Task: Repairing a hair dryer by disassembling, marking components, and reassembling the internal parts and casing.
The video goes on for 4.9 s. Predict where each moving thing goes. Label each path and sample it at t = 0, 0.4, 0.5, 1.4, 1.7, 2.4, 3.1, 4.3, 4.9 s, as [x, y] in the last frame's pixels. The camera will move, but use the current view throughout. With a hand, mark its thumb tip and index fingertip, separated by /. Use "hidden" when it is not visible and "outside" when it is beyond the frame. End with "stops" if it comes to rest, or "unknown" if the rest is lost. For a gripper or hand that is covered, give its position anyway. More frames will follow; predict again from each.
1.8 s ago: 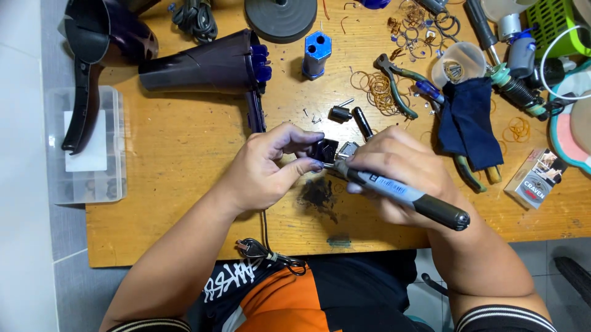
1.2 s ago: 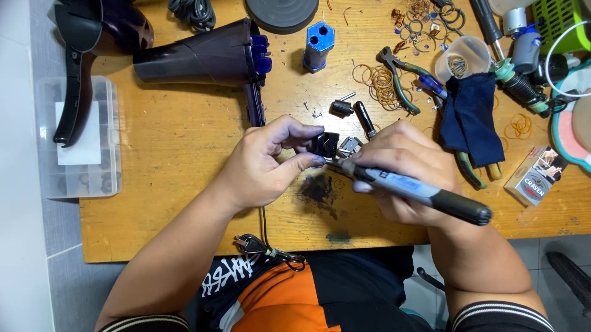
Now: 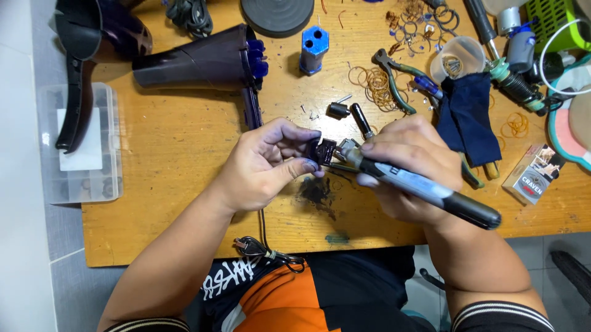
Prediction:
grey and black marker pen: [420, 188] [434, 165] [436, 172] [415, 188] [420, 177] [415, 182] [417, 176] [405, 194] [414, 183]
right hand: [359, 172]/[367, 149] [375, 157]/[380, 133] [377, 162]/[382, 137] [353, 182]/[362, 155] [358, 173]/[365, 145] [355, 177]/[360, 150] [357, 176]/[363, 150] [347, 185]/[356, 159] [352, 182]/[360, 156]

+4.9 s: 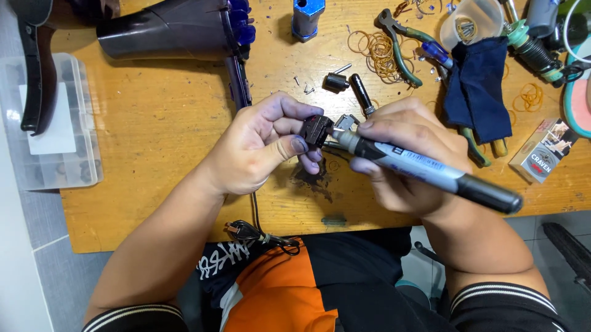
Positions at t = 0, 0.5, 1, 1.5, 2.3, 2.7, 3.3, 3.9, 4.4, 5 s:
grey and black marker pen: [423, 167] [427, 170] [437, 167] [428, 147] [433, 165] [424, 155] [429, 167] [393, 175] [394, 169] [401, 157]
small black switch block: [316, 131] [316, 134] [314, 135] [312, 132] [318, 133] [317, 129] [314, 124] [314, 118] [316, 116] [314, 112]
right hand: [353, 165]/[362, 136] [353, 164]/[361, 142] [361, 159]/[372, 133] [365, 142]/[373, 113] [362, 156]/[371, 133] [365, 142]/[372, 114] [359, 153]/[369, 125] [336, 158]/[355, 129] [341, 151]/[353, 127] [347, 140]/[359, 113]

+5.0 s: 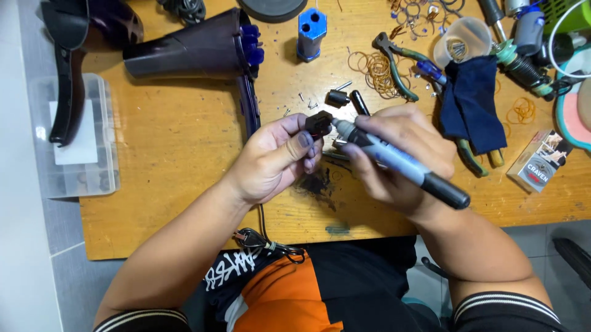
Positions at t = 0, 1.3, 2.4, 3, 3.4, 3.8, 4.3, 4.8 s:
grey and black marker pen: [399, 162] [401, 174] [387, 181] [397, 167] [390, 171] [395, 169] [393, 171] [391, 175]
left hand: [311, 140]/[318, 136] [305, 142]/[322, 134] [305, 140]/[323, 131] [307, 142]/[316, 132] [307, 138]/[320, 124] [310, 139]/[316, 126] stops
right hand: [349, 147]/[359, 123] [349, 158]/[360, 134] [336, 165]/[349, 141] [345, 158]/[356, 129] [340, 158]/[351, 130] [341, 160]/[351, 131] stops

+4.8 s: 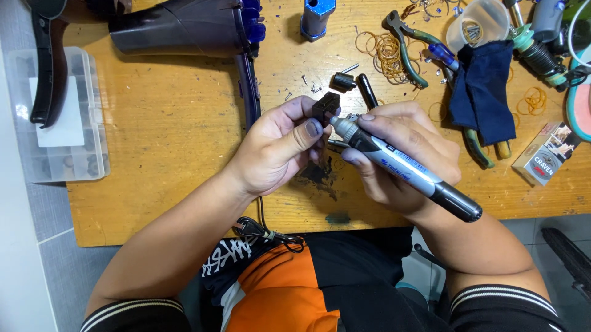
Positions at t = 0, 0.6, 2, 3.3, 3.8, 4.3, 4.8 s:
grey and black marker pen: [404, 167] [429, 160] [406, 173] [413, 156] stops
small black switch block: [325, 107] [325, 113] [327, 121] [324, 111] [325, 112] stops
left hand: [318, 127]/[324, 116] [313, 131]/[329, 125] [313, 130]/[311, 137] [325, 130]/[312, 125] stops
right hand: [348, 153]/[361, 121] [364, 148]/[376, 119] [358, 158]/[355, 135] [356, 144]/[365, 118] [356, 146]/[363, 120] [360, 144]/[368, 114] [351, 148]/[360, 121]

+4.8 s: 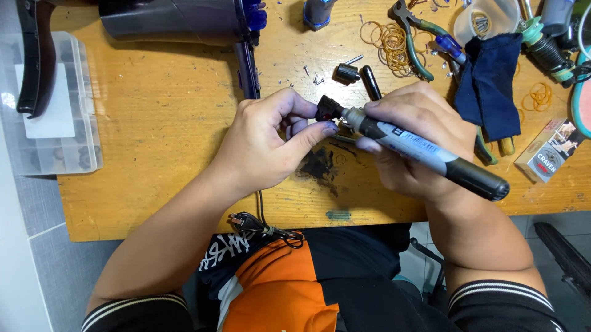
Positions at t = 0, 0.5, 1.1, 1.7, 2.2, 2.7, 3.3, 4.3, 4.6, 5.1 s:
grey and black marker pen: [423, 151] [425, 149] [440, 151] [452, 148] [463, 154] [479, 147] [473, 138] [445, 138] [432, 147] [446, 149]
small black switch block: [328, 109] [327, 107] [329, 104] [335, 117] [340, 124] [345, 121] [335, 110] [341, 107] stops
left hand: [327, 128]/[311, 123] [327, 130]/[310, 118] [326, 126]/[316, 107] [324, 126]/[318, 105] [330, 134]/[325, 112] [329, 132]/[331, 115] [323, 124]/[323, 110] [321, 110]/[327, 105] stops
right hand: [355, 144]/[365, 115] [362, 140]/[368, 110] [377, 139]/[382, 108] [383, 146]/[387, 115] [389, 149]/[395, 116] [402, 137]/[410, 106] [401, 128]/[403, 96] [376, 130]/[383, 103] [370, 136]/[377, 109] [378, 137]/[384, 109]

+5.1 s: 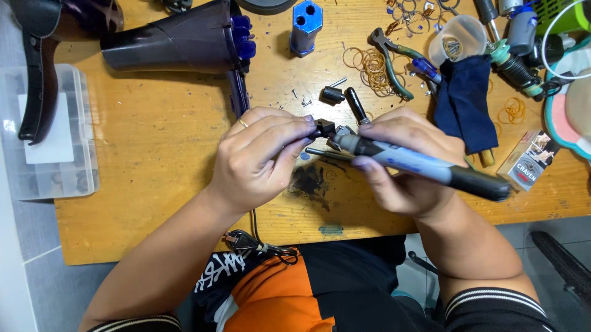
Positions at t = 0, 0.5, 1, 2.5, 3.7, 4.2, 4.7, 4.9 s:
grey and black marker pen: [420, 164] [419, 165] [418, 172] [398, 139] [374, 115] stops
small black switch block: [323, 128] [325, 133] [326, 133] [290, 108] [306, 134] [314, 153] [303, 179] [298, 188]
left hand: [305, 132]/[311, 128] [306, 136]/[313, 132] [306, 137]/[313, 132] [277, 125]/[278, 104] [295, 143]/[283, 117] [309, 162]/[298, 143] [297, 187]/[281, 167] [288, 193]/[277, 184]
right hand: [359, 155]/[363, 130] [360, 156]/[365, 128] [356, 158]/[362, 133] [369, 124]/[363, 102] [319, 153]/[350, 96] [332, 167]/[354, 111] [312, 193]/[307, 132] [308, 203]/[287, 148]

